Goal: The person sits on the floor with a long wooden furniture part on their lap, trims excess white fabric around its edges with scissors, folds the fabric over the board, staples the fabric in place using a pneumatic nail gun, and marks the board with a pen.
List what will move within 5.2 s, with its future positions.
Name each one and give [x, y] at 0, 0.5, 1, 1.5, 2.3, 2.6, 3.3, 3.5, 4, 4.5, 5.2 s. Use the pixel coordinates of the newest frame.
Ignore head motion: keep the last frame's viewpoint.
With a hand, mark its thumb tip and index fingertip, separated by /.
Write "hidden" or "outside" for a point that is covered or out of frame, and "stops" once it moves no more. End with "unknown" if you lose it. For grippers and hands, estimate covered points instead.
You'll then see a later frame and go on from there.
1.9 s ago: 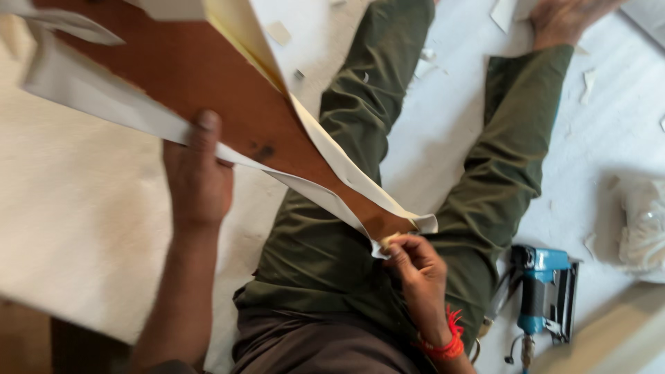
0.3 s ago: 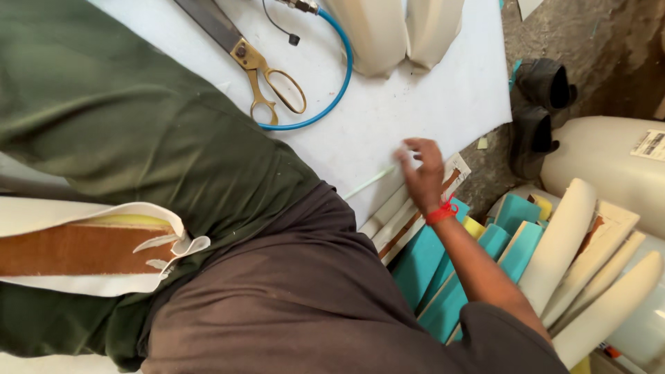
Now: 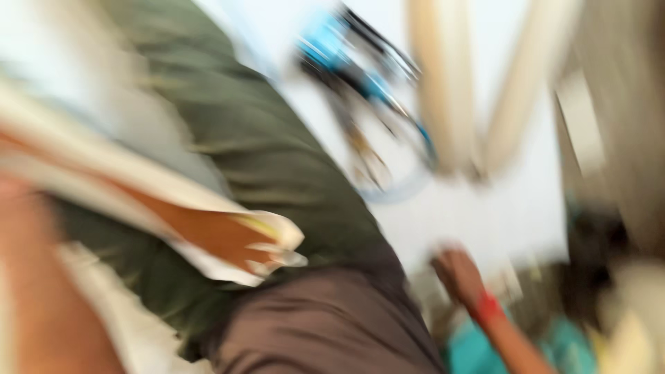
long wooden board wrapped in white fabric: [135, 203] [68, 85] [266, 165] [259, 147] [254, 151] [253, 151] [252, 155] stops
white pen: [403, 247] [347, 195] [228, 84] [258, 107] [234, 97] [224, 95] [221, 97] [221, 99] [227, 96] stops
small crumpled beige scrap: hidden hidden [288, 116] [256, 136] hidden hidden hidden hidden hidden hidden hidden
left hand: outside outside [233, 167]/[216, 144] [219, 152]/[203, 131] [223, 155]/[208, 134] [221, 156]/[208, 135] [219, 158]/[212, 139] stops
right hand: [430, 256]/[433, 253] [394, 101]/[389, 104] [282, 23]/[252, 85] [251, 111]/[246, 106] [217, 112]/[211, 104] [210, 113]/[203, 107] [202, 116]/[199, 113] [202, 114]/[198, 111] [206, 117]/[204, 113] [201, 113]/[199, 110] [210, 111]/[206, 109]

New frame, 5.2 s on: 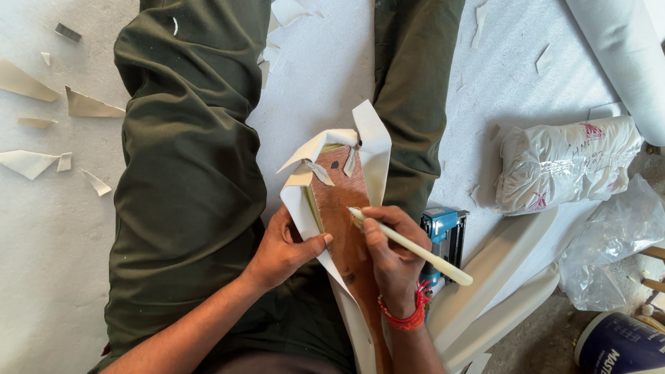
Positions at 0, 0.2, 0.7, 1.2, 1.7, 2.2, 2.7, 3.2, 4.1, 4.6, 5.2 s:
long wooden board wrapped in white fabric: [353, 268] [353, 269] [353, 268] [344, 273] [345, 273] [348, 273] [347, 273] [348, 276] [334, 271] [337, 254] [310, 281]
white pen: [410, 246] [408, 253] [406, 248] [491, 263] [403, 266] [398, 254] [394, 254] [402, 255] [477, 356] [471, 354] outside
small crumpled beige scrap: hidden [356, 218] [356, 214] [441, 251] hidden hidden hidden hidden [472, 317] [462, 331] hidden
left hand: [325, 239]/[323, 207] [325, 239]/[322, 207] [325, 239]/[320, 207] [310, 249]/[306, 217] [315, 240]/[313, 207] [318, 241]/[319, 215] [317, 241]/[315, 213] [318, 242]/[316, 213] [294, 224]/[293, 190] [293, 198]/[295, 166] [291, 227]/[310, 197]
right hand: [371, 221]/[367, 214] [368, 226]/[365, 220] [365, 223]/[362, 217] [473, 235]/[458, 227] [369, 236]/[367, 226] [360, 224]/[361, 214] [358, 223]/[358, 215] [363, 222]/[359, 217] [520, 371]/[500, 329] [468, 351]/[490, 344] outside

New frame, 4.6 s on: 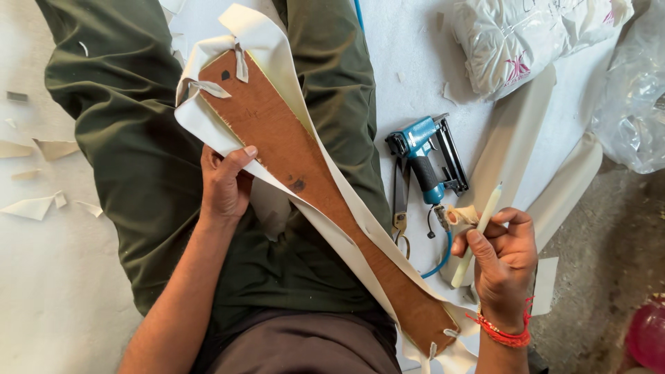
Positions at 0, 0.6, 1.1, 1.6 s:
long wooden board wrapped in white fabric: [317, 192] [303, 226] [318, 236] [293, 202]
white pen: [478, 234] [514, 285] [445, 334] hidden
left hand: [248, 153]/[243, 127] [249, 175]/[263, 146] [284, 196]/[297, 168] [216, 140]/[218, 113]
right hand: [475, 232]/[494, 216] [506, 284]/[515, 274] [435, 332]/[444, 336] [406, 355]/[415, 357]

